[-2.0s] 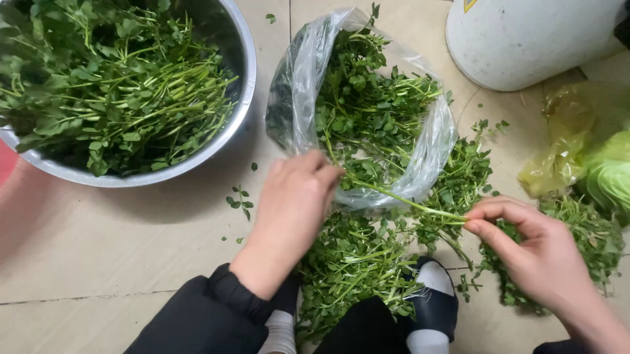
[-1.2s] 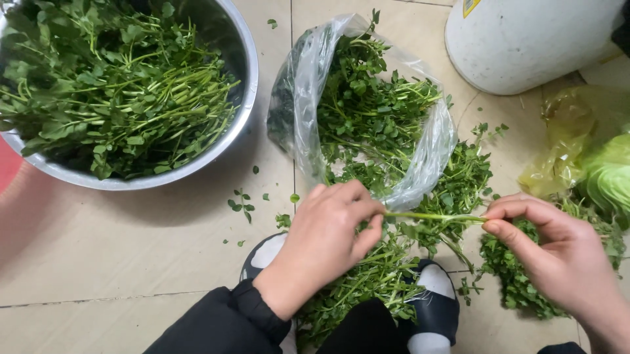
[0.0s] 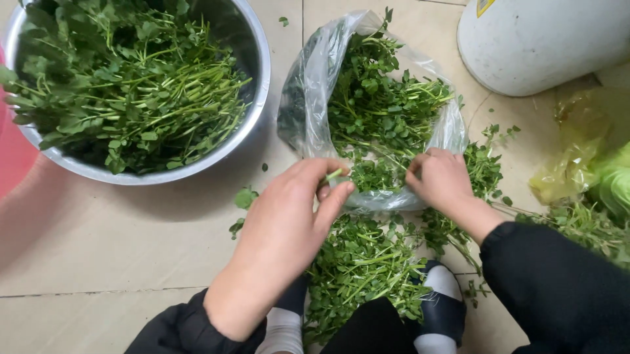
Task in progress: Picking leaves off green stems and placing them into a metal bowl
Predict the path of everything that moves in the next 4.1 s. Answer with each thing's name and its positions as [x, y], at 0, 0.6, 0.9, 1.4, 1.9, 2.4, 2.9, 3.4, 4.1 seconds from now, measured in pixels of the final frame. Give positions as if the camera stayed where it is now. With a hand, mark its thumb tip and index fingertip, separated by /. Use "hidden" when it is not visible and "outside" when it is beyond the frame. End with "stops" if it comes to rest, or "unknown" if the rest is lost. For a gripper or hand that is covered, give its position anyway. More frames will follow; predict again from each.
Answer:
leafy green stem: [330, 176] [293, 197] [296, 195] [322, 168] [285, 183] [287, 165] [310, 179] [355, 198] [429, 232]
thin leafy green sprig: [392, 162] [389, 205] [392, 217] [339, 166] [305, 195] hidden hidden hidden hidden
long branching green stem: hidden hidden hidden hidden hidden [391, 153] [385, 144] [472, 172] [452, 222]
left hand: [348, 189]/[345, 170] [377, 217]/[384, 197] [387, 230]/[396, 205] [318, 156]/[337, 143] [273, 144]/[294, 136] [309, 160]/[328, 149] [333, 179]/[341, 172] [371, 201]/[377, 192] [436, 238]/[445, 215]
right hand: [403, 175]/[408, 177] [408, 210]/[401, 206] [407, 224]/[401, 219] [399, 277]/[406, 264] [413, 158]/[417, 161] [412, 167]/[417, 163] [434, 162]/[432, 161] [608, 191]/[601, 190] [572, 205]/[572, 200]

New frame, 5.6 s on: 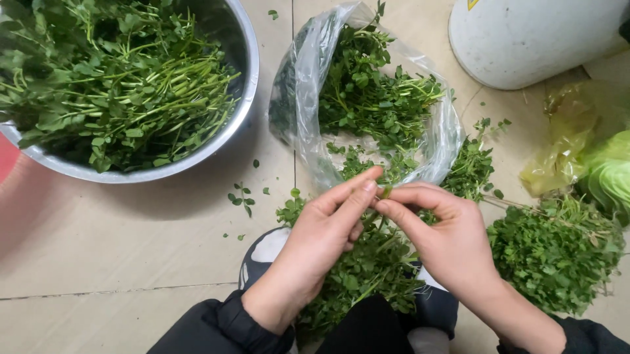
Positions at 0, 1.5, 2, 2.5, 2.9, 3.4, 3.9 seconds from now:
leafy green stem: [364, 231] [284, 199] [275, 203] [327, 194] [392, 208] [403, 232] [331, 192]
long branching green stem: [379, 202] [289, 249] [278, 258] [261, 201] hidden hidden hidden
leafy green stem: hidden hidden [381, 147] [406, 156] [407, 195] [313, 195] [346, 231]
left hand: [371, 188]/[380, 165] [297, 163]/[310, 148] [272, 158]/[294, 151] [356, 196]/[361, 181] [401, 220]/[401, 188] [401, 241]/[411, 208] [364, 182]/[377, 175]
right hand: [379, 207]/[376, 201] [423, 168]/[409, 171] [399, 159]/[400, 161] [484, 176]/[479, 177] [456, 209]/[449, 210] [435, 223]/[431, 226] [415, 250]/[401, 217]

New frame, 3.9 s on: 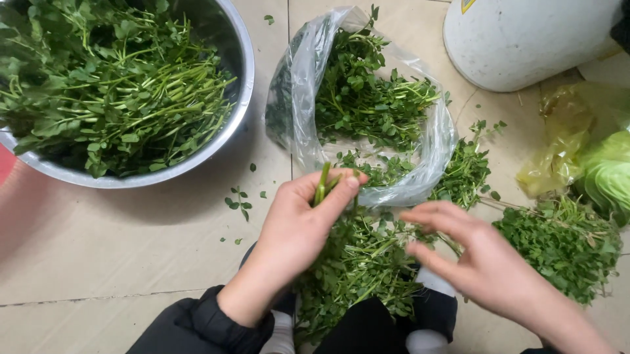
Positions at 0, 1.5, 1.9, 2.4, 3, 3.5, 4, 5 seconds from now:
clear plastic bag of greens: [360, 108] [360, 108] [360, 108] [360, 108] [354, 126] [354, 129] stops
leafy green stem: [323, 192] [59, 132] [108, 118] [129, 111] stops
handful of loose green leaves: hidden [360, 173] [360, 173] [360, 173] [360, 173] [360, 173] [360, 173] [342, 193]
left hand: [356, 181]/[370, 175] [154, 95]/[157, 98] [187, 101]/[185, 92] [245, 149]/[288, 118] [289, 178]/[279, 183] [296, 192]/[305, 178] [308, 222]/[315, 219] [300, 247]/[308, 254]
right hand: [409, 249]/[395, 217] [379, 266]/[375, 234] [379, 266]/[378, 234] [424, 172]/[421, 166] [403, 191]/[403, 185] [403, 199]/[400, 194] [370, 219]/[364, 217] [349, 225]/[326, 205]

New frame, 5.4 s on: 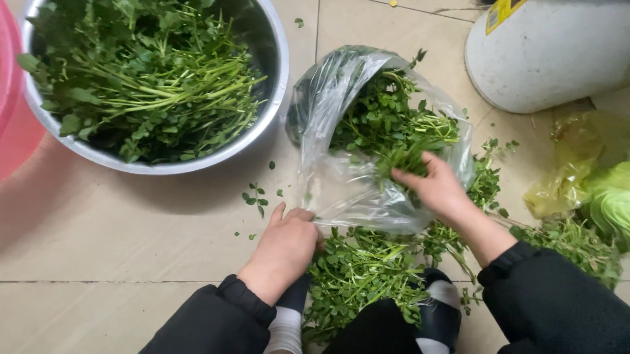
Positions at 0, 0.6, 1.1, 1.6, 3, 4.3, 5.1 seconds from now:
clear plastic bag of greens: [376, 138] [379, 138] [382, 133] [389, 129] stops
handful of loose green leaves: [406, 164] [538, 170] [491, 181] stops
leafy green stem: hidden hidden hidden hidden hidden [428, 139] [410, 204]
left hand: [309, 244]/[323, 252] [294, 237]/[301, 248] [345, 235]/[374, 185] [342, 220]/[357, 207] [391, 198]/[394, 195] [373, 198]/[371, 190] [398, 210]/[403, 201]
right hand: [395, 176]/[394, 172] [510, 178]/[514, 181] [476, 186]/[471, 186] [432, 208]/[431, 202] [430, 219]/[423, 223] [524, 164]/[507, 169] [468, 205]/[450, 216]

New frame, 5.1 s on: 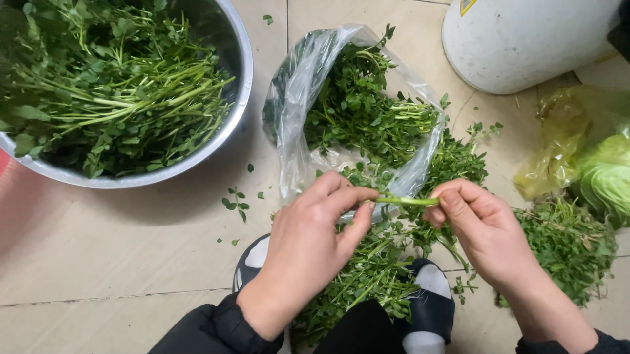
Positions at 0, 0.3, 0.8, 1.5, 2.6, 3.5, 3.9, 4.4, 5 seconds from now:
leafy green stem: [384, 200] [383, 203] [359, 178] [281, 237] [263, 245] [314, 193] [332, 207] [164, 87] [122, 114]
thin leafy green sprig: hidden hidden hidden hidden [377, 209] [348, 207] [367, 216] hidden hidden
left hand: [369, 207]/[374, 197] [373, 208]/[378, 196] [352, 192]/[361, 182] [285, 151]/[306, 148] [367, 225]/[367, 205] [349, 184]/[358, 185] [372, 208]/[373, 216] [125, 80]/[142, 65] [208, 108]/[194, 52]
right hand: [445, 196]/[429, 208] [443, 198]/[425, 210] [444, 191]/[429, 206] [394, 168]/[404, 143] [396, 210]/[388, 204] [396, 209]/[384, 200] [371, 222]/[368, 229] [374, 289]/[368, 249] [373, 276]/[365, 249]

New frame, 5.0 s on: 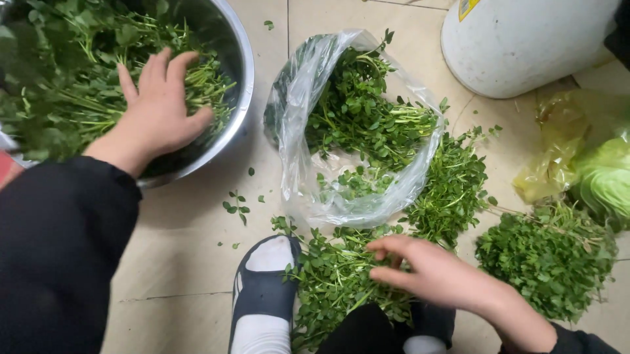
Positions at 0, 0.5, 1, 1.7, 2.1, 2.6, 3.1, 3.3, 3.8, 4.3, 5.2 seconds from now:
thick leafy green stem: hidden hidden hidden [395, 120] [391, 119] [395, 118] [390, 159] [369, 167] [370, 156] [346, 164] [302, 194]
left hand: [208, 111]/[195, 57] [326, 200]/[338, 177] [352, 259]/[343, 239] [346, 254]/[335, 233] [333, 249]/[326, 222] [333, 249]/[327, 216] [337, 253]/[333, 227] [322, 240]/[336, 236] [371, 212]/[372, 200] [368, 220]/[375, 213] [299, 157]/[311, 148]
right hand: [373, 278]/[364, 252] [426, 125]/[421, 123] [426, 140]/[429, 126] [425, 141]/[415, 131] [417, 141]/[425, 134] [464, 135]/[464, 131] [445, 204]/[441, 207] [420, 213]/[418, 221] [402, 226]/[393, 220] [395, 237]/[389, 224] [403, 231]/[388, 226]

